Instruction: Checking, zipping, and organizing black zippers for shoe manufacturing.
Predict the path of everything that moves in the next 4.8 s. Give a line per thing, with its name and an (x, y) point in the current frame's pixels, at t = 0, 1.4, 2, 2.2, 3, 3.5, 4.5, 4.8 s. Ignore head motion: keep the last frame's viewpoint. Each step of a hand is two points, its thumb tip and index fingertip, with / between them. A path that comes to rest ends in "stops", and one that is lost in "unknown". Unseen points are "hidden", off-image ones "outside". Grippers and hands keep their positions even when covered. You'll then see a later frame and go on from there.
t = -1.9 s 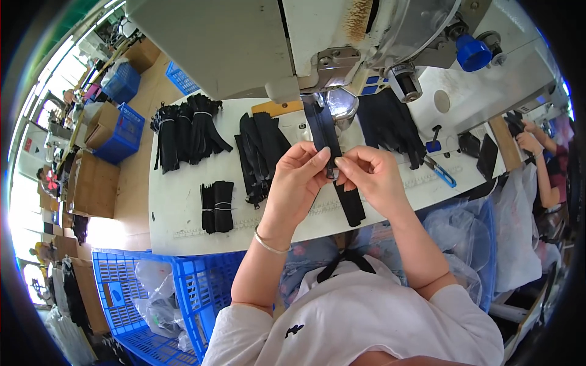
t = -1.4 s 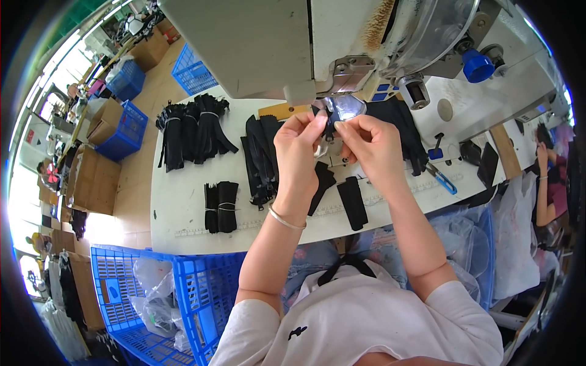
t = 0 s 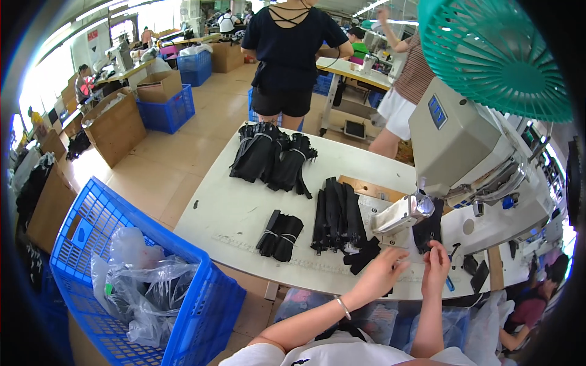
black zipper: (424, 236) (418, 271) (391, 281) (385, 273) (378, 238) (381, 231) (404, 229) (408, 223)
left hand: (407, 264)/(405, 255) (396, 291)/(394, 273) (354, 264)/(351, 256) (360, 266)/(358, 261) (379, 254)/(378, 265) (385, 253)/(378, 266) (407, 218)/(404, 228) (409, 206)/(406, 218)
right hand: (431, 250)/(433, 243) (421, 290)/(424, 277) (397, 302)/(397, 302) (392, 301)/(391, 301) (386, 265)/(386, 266) (389, 263)/(386, 271) (405, 258)/(402, 263) (409, 248)/(405, 254)

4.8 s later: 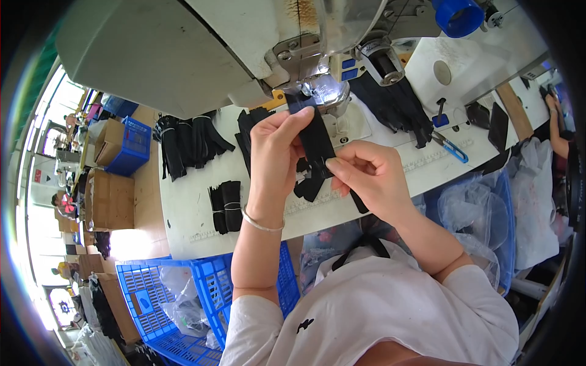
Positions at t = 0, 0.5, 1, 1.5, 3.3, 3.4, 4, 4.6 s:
black zipper: (314, 133) (318, 131) (321, 130) (318, 131) (314, 105) (314, 104) (295, 102) hidden
left hand: (304, 108)/(310, 125) (307, 108)/(316, 125) (312, 108)/(317, 128) (309, 109)/(318, 129) (307, 113)/(306, 118) (305, 109)/(304, 114) (284, 91)/(282, 96) (312, 148)/(292, 142)
right hand: (332, 168)/(333, 176) (334, 163)/(335, 169) (336, 159)/(336, 165) (335, 160)/(334, 165) (324, 122)/(329, 132) (322, 118)/(327, 128) (386, 120)/(387, 109) (397, 94)/(391, 77)

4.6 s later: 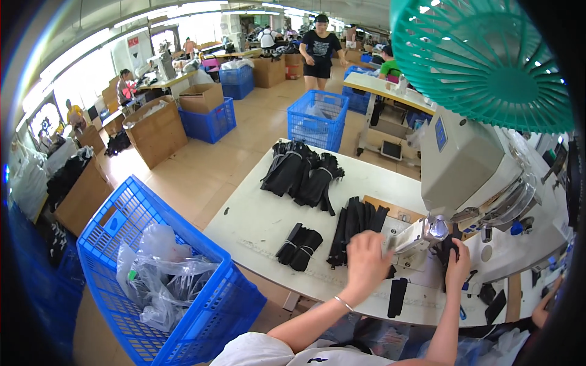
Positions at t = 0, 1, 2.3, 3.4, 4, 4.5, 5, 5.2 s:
black zipper: (451, 247) (430, 272) (408, 303) (391, 247) (392, 250) (410, 246) (417, 248) (417, 247)
left hand: (393, 253)/(387, 242) (437, 266)/(425, 275) (376, 280)/(374, 283) (393, 261)/(387, 274) (395, 258)/(388, 269) (414, 241)/(408, 253) (425, 233)/(419, 244) (424, 230)/(420, 241)
right hand: (451, 253)/(455, 240) (422, 302)/(417, 301) (411, 325)/(409, 324) (398, 271)/(398, 273) (399, 274)/(395, 281) (408, 280)/(407, 285) (415, 271)/(413, 277) (415, 269)/(413, 275)

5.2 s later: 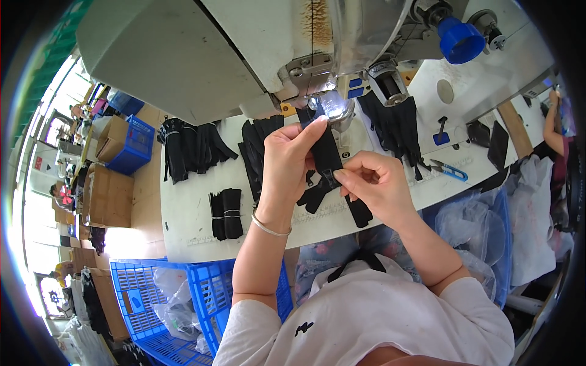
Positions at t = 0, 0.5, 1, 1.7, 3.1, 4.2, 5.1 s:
black zipper: (323, 145) (320, 136) (318, 131) (309, 107) hidden hidden hidden
black zipper: hidden hidden hidden hidden (421, 107) (385, 172) (318, 172)
left hand: (319, 118)/(325, 134) (328, 152)/(334, 162) (318, 147)/(317, 156) (301, 103)/(298, 106) (394, 144)/(398, 137) (318, 203)/(311, 197) (331, 193)/(334, 207)
right hand: (338, 175)/(343, 181) (338, 169)/(341, 175) (331, 153)/(336, 160) (363, 194)/(365, 202) (421, 122)/(426, 111) (386, 219)/(387, 218) (344, 199)/(345, 194)

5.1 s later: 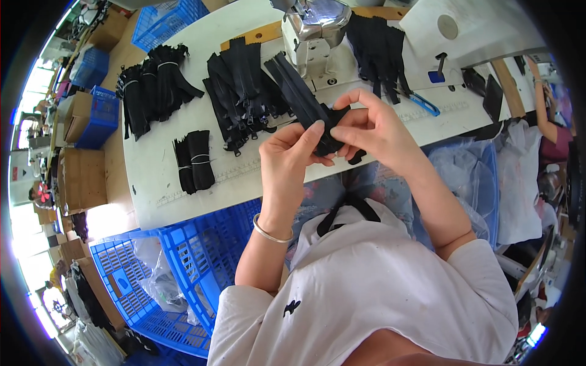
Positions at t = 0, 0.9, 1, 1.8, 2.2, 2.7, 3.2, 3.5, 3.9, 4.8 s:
black zipper: (301, 98) (294, 63) (296, 62) (305, 63) (303, 55) (302, 46) (294, 26) (287, 27) (256, 42) hidden
blue-handled thread snips: (422, 102) (422, 102) (422, 102) (422, 102) (422, 102) (422, 102) (422, 102) (436, 98) (447, 95) (448, 92)
left hand: (318, 124)/(323, 141) (304, 69)/(307, 97) (300, 61)/(305, 87) (297, 34)/(297, 60) (305, 79)/(317, 89) (307, 67)/(306, 73) (282, 19)/(281, 26) (275, 15)/(277, 18) (242, 39)/(242, 46) (397, 135)/(391, 99)
right hand: (336, 129)/(335, 124) (339, 118)/(339, 128) (336, 115)/(336, 124) (325, 90)/(323, 101) (330, 89)/(329, 99) (327, 80)/(328, 91) (332, 49)/(330, 60) (416, 108)/(416, 99) (447, 110)/(452, 98) (417, 27)/(411, 29)

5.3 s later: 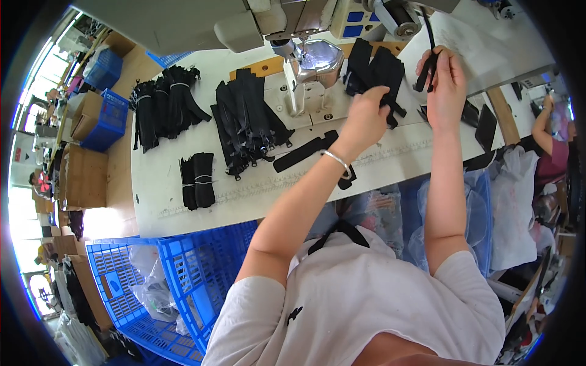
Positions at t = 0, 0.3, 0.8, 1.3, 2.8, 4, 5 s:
black zipper: (430, 53) (365, 135) (357, 153) (361, 160) (299, 130) (304, 101) (301, 86)
left hand: (393, 106)/(386, 88) (362, 131)/(364, 140) (292, 166)/(291, 154) (294, 174)/(292, 165) (320, 147)/(323, 153) (302, 73)/(278, 59) (300, 107)/(302, 111)
right hand: (440, 55)/(427, 50) (378, 154)/(372, 154) (378, 183)/(375, 178) (373, 187)/(375, 186) (332, 164)/(333, 172) (319, 135)/(317, 139) (318, 119)/(321, 130)

